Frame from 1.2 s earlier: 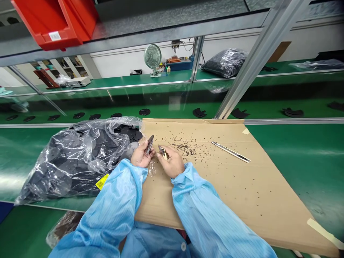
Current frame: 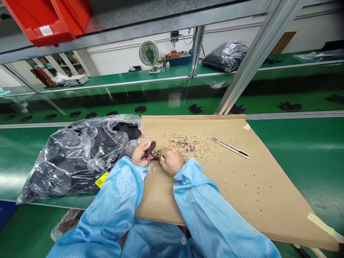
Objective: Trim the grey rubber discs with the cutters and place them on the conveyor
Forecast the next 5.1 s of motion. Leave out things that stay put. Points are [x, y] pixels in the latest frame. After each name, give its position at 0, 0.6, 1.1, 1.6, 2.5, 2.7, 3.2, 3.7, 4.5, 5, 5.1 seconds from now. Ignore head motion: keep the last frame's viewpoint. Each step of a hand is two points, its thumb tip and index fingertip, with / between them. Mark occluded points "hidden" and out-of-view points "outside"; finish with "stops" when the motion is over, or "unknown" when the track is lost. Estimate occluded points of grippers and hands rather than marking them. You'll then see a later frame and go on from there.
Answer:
small metal cutters: [157, 155] [166, 144] [141, 131] [166, 131] [173, 147] [172, 146] [186, 144] [174, 147] [175, 145] [174, 146] [173, 147]
black curved plastic part: [150, 149] [140, 133] [133, 136] [140, 135] [150, 140] [153, 140] [153, 141] [151, 142] [156, 146] stops
grey rubber disc: hidden hidden hidden [163, 127] [159, 150] [161, 150] [169, 143] [162, 148] [159, 146] stops
left hand: [153, 142]/[155, 140] [131, 132]/[133, 132] [123, 135]/[124, 129] [138, 134]/[138, 134] [161, 146]/[157, 140] [163, 147]/[160, 138] [162, 148]/[160, 138] [158, 143]/[156, 138] [163, 148]/[162, 144] [160, 144]/[160, 141] [160, 144]/[160, 143]
right hand: [161, 157]/[158, 158] [161, 146]/[160, 143] [138, 136]/[140, 131] [157, 132]/[157, 131] [168, 150]/[164, 141] [167, 147]/[165, 141] [177, 138]/[179, 138] [166, 147]/[165, 144] [163, 147]/[167, 143] [163, 146]/[163, 142] [164, 147]/[162, 144]

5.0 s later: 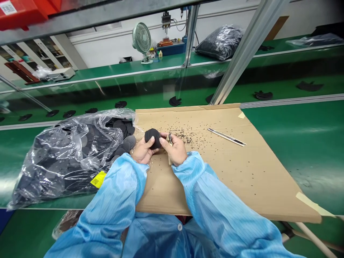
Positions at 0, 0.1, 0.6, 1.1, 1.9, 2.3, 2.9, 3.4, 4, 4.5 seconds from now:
small metal cutters: [170, 139] [169, 140] [164, 144] [176, 137] [175, 136] [173, 138] [160, 142] [160, 141] [164, 140] [155, 148]
black curved plastic part: [152, 139] [154, 139] [154, 140] [140, 99] [133, 102] stops
black curved plastic part: [175, 102] [175, 102] [175, 102] [175, 102] [180, 89] [150, 133] [142, 136] [142, 137] [144, 133] [145, 143]
grey rubber disc: [153, 138] [154, 139] [154, 138] [140, 99] [133, 102] stops
left hand: [156, 138]/[156, 135] [156, 137]/[156, 137] [155, 139]/[157, 138] [147, 101]/[144, 95] [172, 96]/[169, 95] [150, 130]/[146, 130] [147, 136]/[144, 136] [148, 136]/[145, 134] [146, 134]/[143, 132] [148, 136]/[149, 134]
right hand: [159, 139]/[160, 135] [160, 140]/[158, 137] [159, 143]/[156, 141] [169, 134]/[170, 136] [165, 135]/[174, 131] [163, 138]/[171, 128] [158, 145]/[158, 135] [164, 145]/[159, 136] [161, 144]/[159, 134] [157, 153]/[152, 143]

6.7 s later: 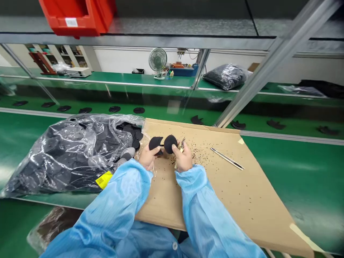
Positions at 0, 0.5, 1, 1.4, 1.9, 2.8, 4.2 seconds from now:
small metal cutters: [182, 145] [175, 148] [177, 147] [170, 151] [165, 151] [182, 148] [164, 148]
black curved plastic part: [155, 143] [154, 147] [155, 149] [153, 146] [151, 148] [154, 113] [154, 113]
black curved plastic part: [197, 120] [197, 120] [197, 120] [197, 120] [197, 120] [197, 120] [154, 141]
grey rubber disc: [170, 144] [157, 147] [156, 148] [154, 145] [152, 146] [154, 113] [154, 113]
left hand: [163, 146]/[160, 141] [165, 148]/[162, 142] [167, 151]/[165, 146] [159, 144]/[159, 144] [160, 144]/[160, 147] [188, 117]/[182, 111] [156, 142]/[154, 138]
right hand: [172, 144]/[174, 144] [168, 147]/[169, 146] [165, 149]/[169, 147] [164, 150]/[162, 147] [164, 151]/[160, 148] [180, 144]/[177, 146] [165, 151]/[163, 143]

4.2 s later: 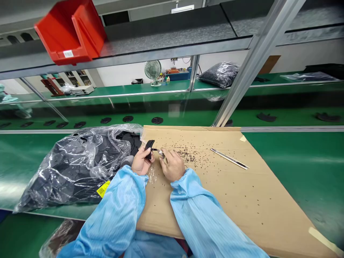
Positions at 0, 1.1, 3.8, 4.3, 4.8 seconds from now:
small metal cutters: [161, 154] [162, 157] hidden hidden [158, 135]
right hand: [162, 157]/[160, 149] [161, 160]/[159, 152] [127, 167]/[122, 156] [126, 170]/[122, 158] [149, 136]/[151, 134]

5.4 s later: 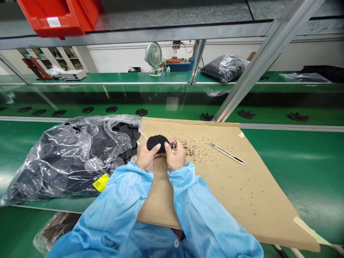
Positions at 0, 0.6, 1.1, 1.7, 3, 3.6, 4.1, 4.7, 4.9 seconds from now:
small metal cutters: [174, 145] [171, 146] [167, 148] [164, 152] [184, 148] [180, 146] [164, 147] [161, 150] [160, 150]
black curved plastic part: [156, 146] [154, 146] [153, 144] [154, 145] [157, 112] stops
black curved plastic part: [207, 117] [207, 117] [207, 117] [207, 117] [211, 116] [172, 121] [151, 139] [149, 143] [149, 143]
grey rubber disc: [159, 143] [155, 145] [153, 143] [154, 143] [157, 112] stops
left hand: [161, 144]/[159, 139] [162, 147]/[161, 144] [157, 142]/[157, 140] [157, 144]/[159, 142] [200, 118]/[194, 109] [156, 117]/[155, 117] [148, 135]/[147, 133] [150, 138]/[149, 136] [150, 138]/[149, 136]
right hand: [167, 142]/[168, 144] [161, 146]/[164, 149] [161, 146]/[158, 144] [161, 148]/[157, 147] [181, 144]/[183, 143] [180, 138]/[180, 139] [161, 151]/[161, 138] [159, 152]/[158, 148] [159, 152]/[157, 148]

